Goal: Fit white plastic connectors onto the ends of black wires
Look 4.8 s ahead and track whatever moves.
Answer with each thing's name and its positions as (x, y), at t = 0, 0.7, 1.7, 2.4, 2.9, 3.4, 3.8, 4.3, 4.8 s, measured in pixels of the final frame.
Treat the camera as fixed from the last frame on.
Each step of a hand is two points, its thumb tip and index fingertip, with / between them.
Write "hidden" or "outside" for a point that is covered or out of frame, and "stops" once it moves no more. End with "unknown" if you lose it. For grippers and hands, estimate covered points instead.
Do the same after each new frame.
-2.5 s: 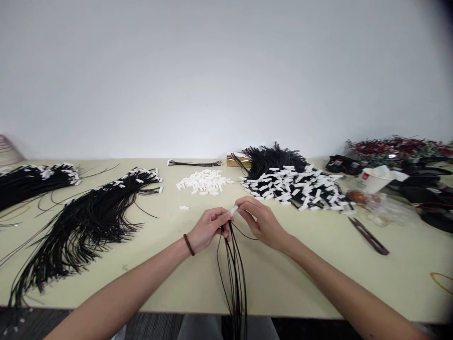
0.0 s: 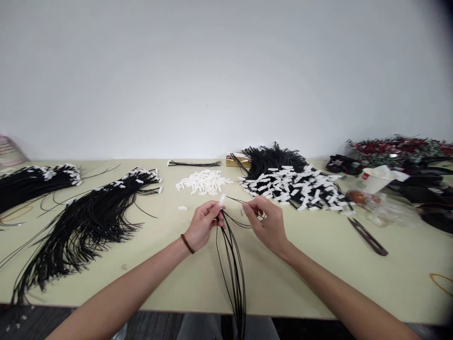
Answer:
white plastic connector: (222, 199) (223, 201) (232, 211) (227, 205) (228, 207) (230, 207) (227, 202) (219, 199) (221, 201)
left hand: (222, 204)/(225, 210) (224, 206)/(225, 211) (231, 215)/(232, 222) (226, 209)/(226, 217) (228, 211)/(227, 219) (228, 211)/(227, 221) (227, 208)/(227, 216) (220, 204)/(221, 209) (222, 206)/(222, 210)
right hand: (246, 205)/(251, 217) (244, 207)/(247, 218) (242, 212)/(245, 221) (233, 223)/(228, 223) (235, 224)/(231, 228) (237, 224)/(233, 229) (235, 220)/(229, 219) (282, 186)/(274, 188) (251, 204)/(244, 203)

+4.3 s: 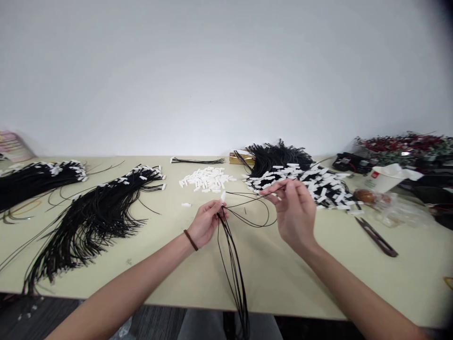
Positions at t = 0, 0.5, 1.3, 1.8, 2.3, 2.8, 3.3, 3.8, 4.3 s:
white plastic connector: (223, 196) (225, 198) (227, 198) (226, 198) (227, 198) (235, 207) (235, 208) (237, 210) (235, 206)
left hand: (224, 201)/(225, 206) (226, 203)/(226, 207) (227, 203)/(227, 208) (228, 204)/(228, 209) (229, 204)/(228, 209) (234, 210)/(234, 218) (235, 212)/(234, 220) (236, 213)/(236, 222) (233, 209)/(234, 216)
right hand: (289, 184)/(280, 186) (256, 202)/(249, 201) (251, 206)/(248, 208) (253, 204)/(249, 205) (253, 205)/(252, 207) (247, 210)/(247, 213) (250, 213)/(240, 216) (254, 215)/(239, 217) (247, 210)/(240, 207)

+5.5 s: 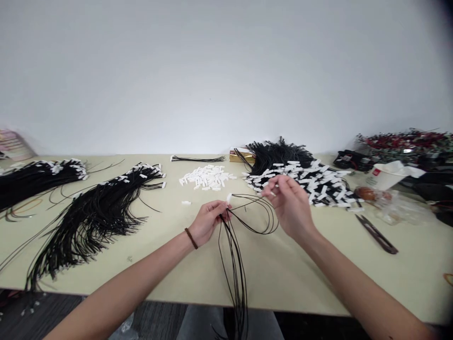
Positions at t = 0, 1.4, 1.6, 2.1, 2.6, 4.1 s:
left hand: (230, 203)/(231, 209) (229, 201)/(229, 206) (228, 201)/(228, 205) (228, 201)/(228, 206) (237, 211)/(237, 218) (229, 204)/(231, 208)
right hand: (279, 178)/(273, 184) (256, 197)/(258, 210) (256, 195)/(257, 209) (254, 197)/(257, 211) (247, 208)/(247, 212) (238, 220)/(232, 221)

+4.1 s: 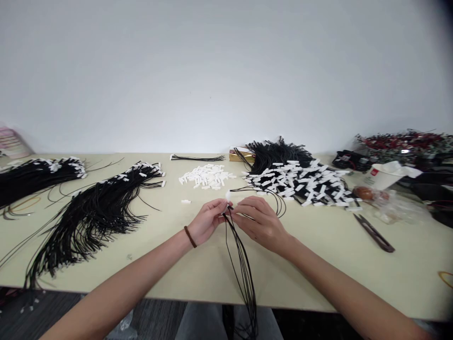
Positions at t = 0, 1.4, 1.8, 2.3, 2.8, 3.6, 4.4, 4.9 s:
white plastic connector: (228, 195) (226, 194) (226, 194) (226, 195) (228, 196) (238, 206) (228, 196) (225, 195)
left hand: (229, 202)/(231, 206) (228, 200)/(230, 204) (228, 200)/(230, 204) (228, 200)/(230, 204) (230, 201)/(232, 207) (239, 212)/(239, 220) (229, 201)/(231, 206) (228, 200)/(230, 205)
right hand: (238, 218)/(232, 220) (252, 203)/(253, 208) (251, 203)/(253, 209) (252, 203)/(252, 209) (254, 200)/(255, 210) (248, 209)/(248, 216) (291, 172)/(283, 175) (259, 197)/(261, 205)

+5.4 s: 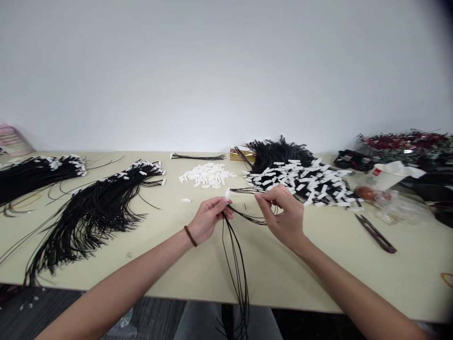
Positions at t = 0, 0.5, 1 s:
right hand: (259, 198)/(262, 207) (259, 197)/(259, 203) (252, 201)/(252, 205)

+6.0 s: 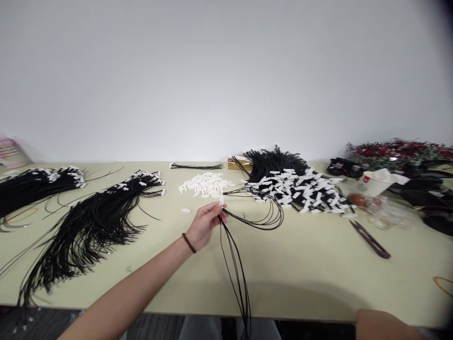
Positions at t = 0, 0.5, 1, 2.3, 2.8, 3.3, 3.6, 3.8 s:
black wire bundle: (233, 249) (232, 249) (239, 287) (235, 254) (235, 248) (230, 251) stops

